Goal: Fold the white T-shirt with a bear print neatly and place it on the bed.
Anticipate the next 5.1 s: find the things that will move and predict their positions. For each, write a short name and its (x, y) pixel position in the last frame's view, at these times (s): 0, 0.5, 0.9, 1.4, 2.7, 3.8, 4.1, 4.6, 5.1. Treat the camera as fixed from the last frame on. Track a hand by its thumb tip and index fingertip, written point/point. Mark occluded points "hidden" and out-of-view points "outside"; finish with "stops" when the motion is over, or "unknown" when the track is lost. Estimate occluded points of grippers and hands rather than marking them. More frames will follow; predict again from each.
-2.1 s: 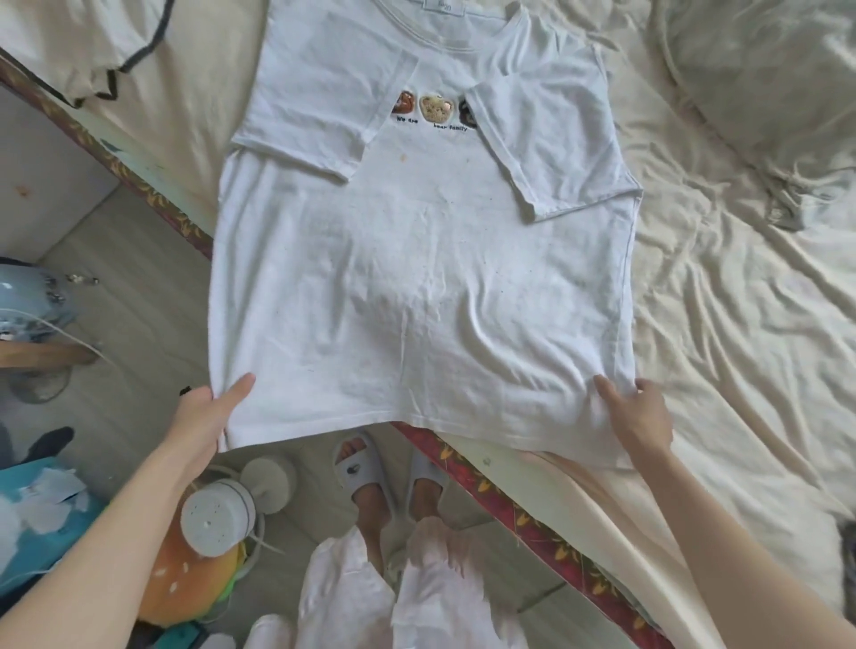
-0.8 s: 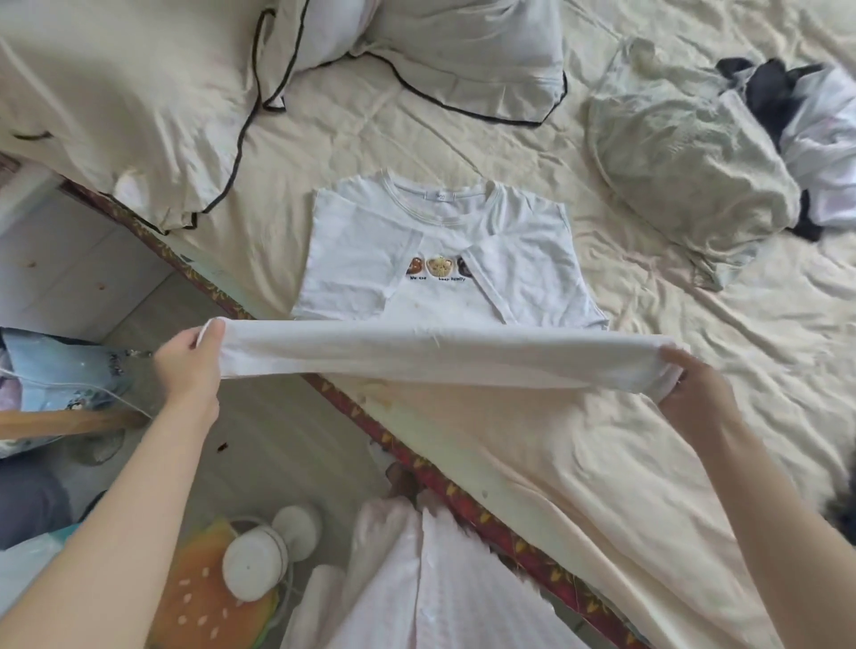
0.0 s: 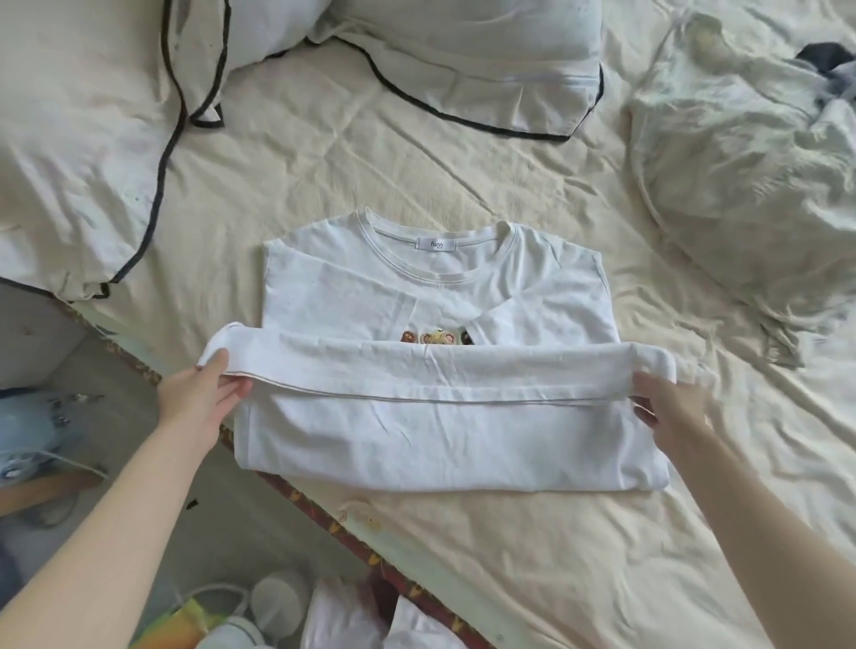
white T-shirt with bear print: (444, 368) (446, 341) (448, 344) (442, 337) (442, 337) (489, 342) (530, 313) (525, 324) (528, 328)
left hand: (226, 353)/(229, 357) (230, 220)/(244, 229) (304, 244)/(306, 228) (383, 297)/(384, 271) (261, 429)/(243, 395) (355, 346)/(345, 351) (657, 415)/(649, 391) (459, 464)/(473, 438) (454, 451)/(463, 445)
right hand: (633, 372)/(636, 375) (646, 241)/(643, 244) (565, 265)/(573, 264) (477, 304)/(476, 272) (621, 435)/(635, 401) (501, 423)/(487, 428) (697, 399)/(659, 401) (650, 418)/(655, 425) (648, 434)/(653, 440)

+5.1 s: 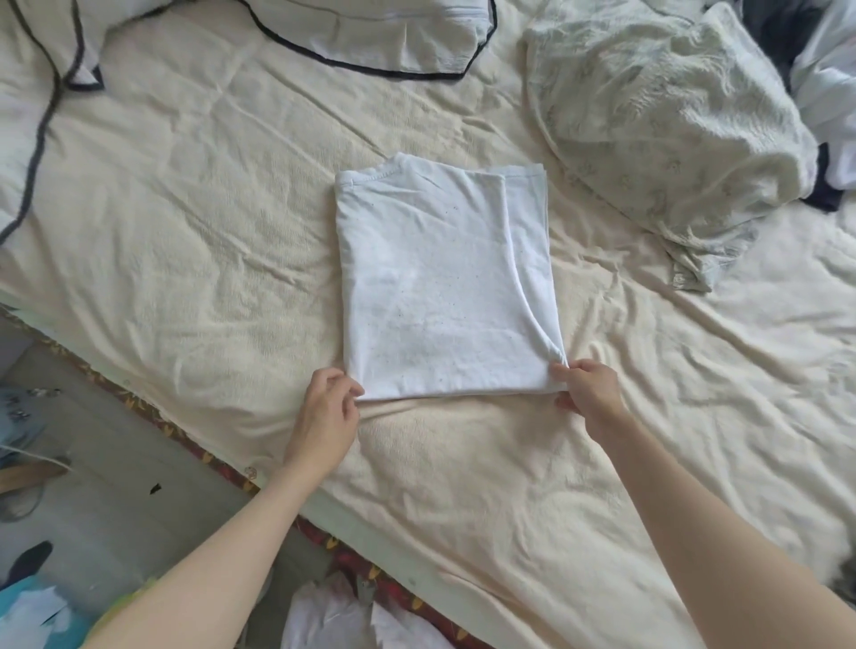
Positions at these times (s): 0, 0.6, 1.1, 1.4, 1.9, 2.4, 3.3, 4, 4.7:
white T-shirt with bear print: (449, 281) (448, 322) (448, 403) (448, 357) (452, 349) (450, 346) (449, 350) (473, 442) outside
left hand: (348, 398)/(357, 392) (349, 415)/(341, 424) (317, 475)/(302, 471) (339, 309)/(333, 329) (360, 303)/(345, 320) (342, 314)/(331, 323) (342, 325)/(341, 331) (370, 384)/(368, 385) outside
right hand: (552, 370)/(556, 376) (553, 422)/(551, 413) (571, 501)/(584, 497) (574, 345)/(573, 350) (555, 310)/(550, 321) (556, 298)/(565, 297) (539, 346)/(544, 358) (588, 489)/(591, 497) outside

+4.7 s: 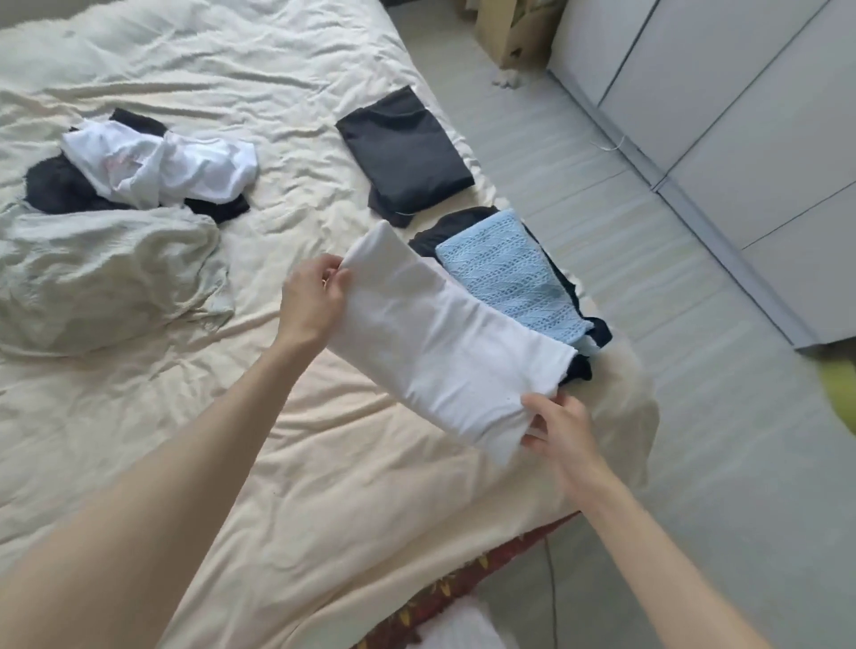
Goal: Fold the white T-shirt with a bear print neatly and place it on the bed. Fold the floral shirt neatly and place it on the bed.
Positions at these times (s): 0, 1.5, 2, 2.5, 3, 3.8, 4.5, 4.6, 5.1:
white T-shirt with bear print: (441, 345) (499, 282) (499, 282) (499, 282) (499, 282) (499, 282) hidden hidden hidden
floral button-up shirt: (104, 278) (104, 278) (104, 278) (104, 278) (58, 285) outside outside outside outside
left hand: (339, 269)/(345, 265) (523, 267)/(522, 236) (282, 432)/(260, 390) (220, 442)/(166, 397) (188, 438)/(164, 399) outside unknown
right hand: (520, 399)/(520, 393) (515, 326)/(525, 289) (335, 390)/(328, 353) (201, 324)/(200, 288) (210, 339)/(206, 348) outside unknown

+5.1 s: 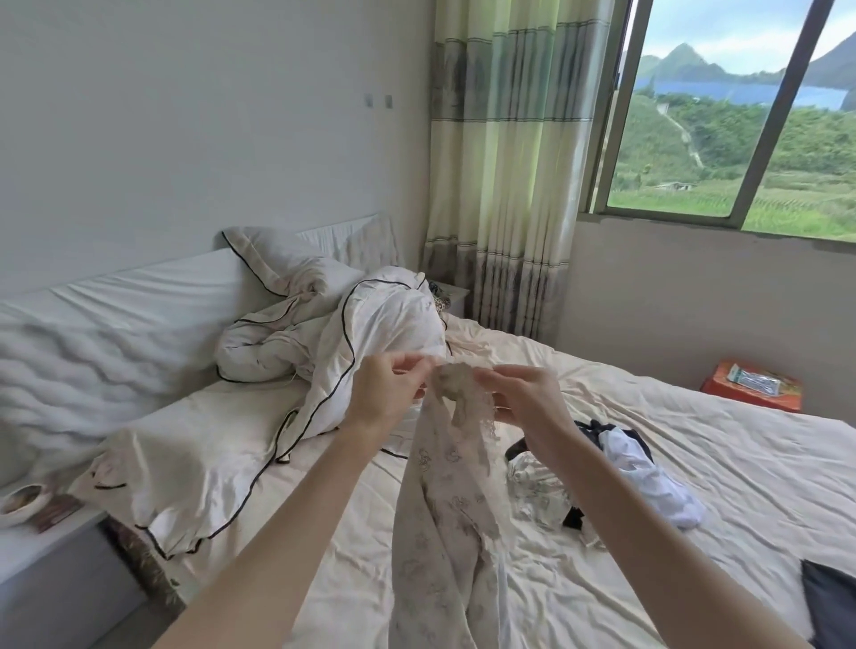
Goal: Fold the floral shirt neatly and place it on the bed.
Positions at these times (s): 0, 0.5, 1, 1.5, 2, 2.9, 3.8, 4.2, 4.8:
floral button-up shirt: (452, 515) (453, 521) (422, 546) (417, 562) (420, 550) (439, 451) (433, 479) (422, 488) (451, 473)
left hand: (435, 357)/(432, 362) (393, 467)/(386, 481) (352, 433)/(368, 436) (334, 437)/(354, 441) (365, 450)/(371, 411) (356, 323)/(362, 342) (357, 338)/(361, 329) (350, 336)/(355, 331) (361, 381)/(365, 382)
right hand: (470, 374)/(464, 378) (505, 349)/(507, 365) (499, 406)/(516, 432) (489, 488)/(492, 449) (517, 408)/(512, 407) (525, 306)/(530, 330) (509, 325)/(484, 339) (499, 376)/(492, 375) (496, 328)/(498, 338)

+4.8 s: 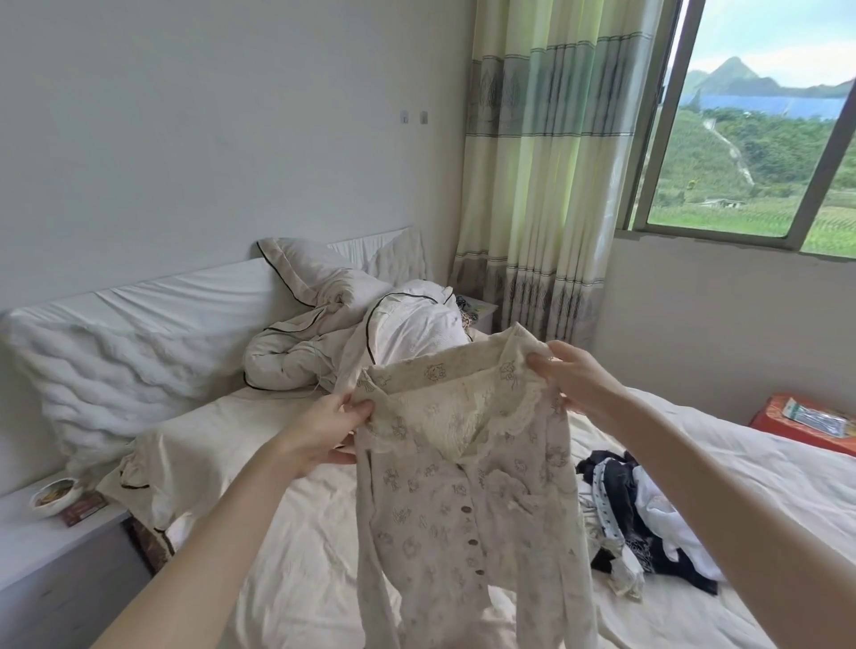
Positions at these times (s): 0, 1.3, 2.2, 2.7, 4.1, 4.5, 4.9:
floral button-up shirt: (468, 502) outside outside (388, 603) (388, 580) (389, 580) (370, 570)
left hand: (373, 402)/(379, 404) (344, 567)/(310, 600) (271, 592)/(239, 601) (344, 492)/(327, 499) (332, 502)/(324, 498) (294, 555)/(283, 557) (250, 558)/(246, 568)
right hand: (520, 354)/(523, 364) (557, 537)/(569, 563) (545, 547)/(588, 560) (445, 484)/(460, 496) (411, 513)/(419, 502) (333, 584)/(346, 564) (328, 597)/(343, 569)

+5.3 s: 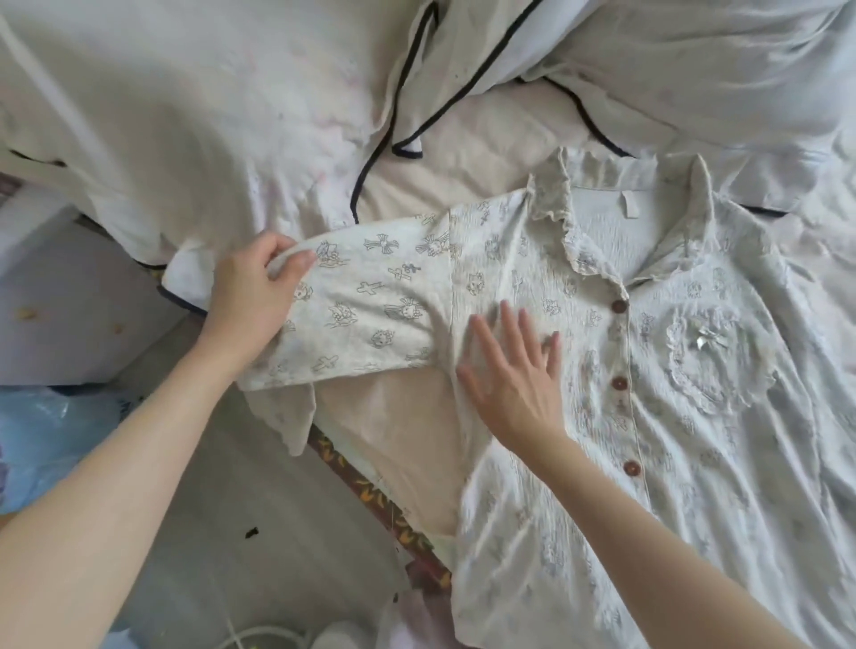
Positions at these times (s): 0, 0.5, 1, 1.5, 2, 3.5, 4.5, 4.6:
floral button-up shirt: (622, 401) (617, 404) (614, 402) (617, 408) (620, 412) (622, 411) (707, 451) (735, 461)
left hand: (312, 246)/(305, 252) (318, 322)/(310, 324) (361, 369)/(361, 342) (379, 420)/(366, 380) (401, 448)/(401, 422) (381, 212)/(364, 238) (677, 358)/(651, 328) (818, 419)/(793, 374)
right hand: (461, 362)/(479, 311) (404, 383)/(394, 395) (406, 352)/(399, 368) (463, 397)/(463, 408) (477, 354)/(478, 360) (469, 340)/(474, 299) (733, 476)/(725, 450) (789, 477)/(761, 461)

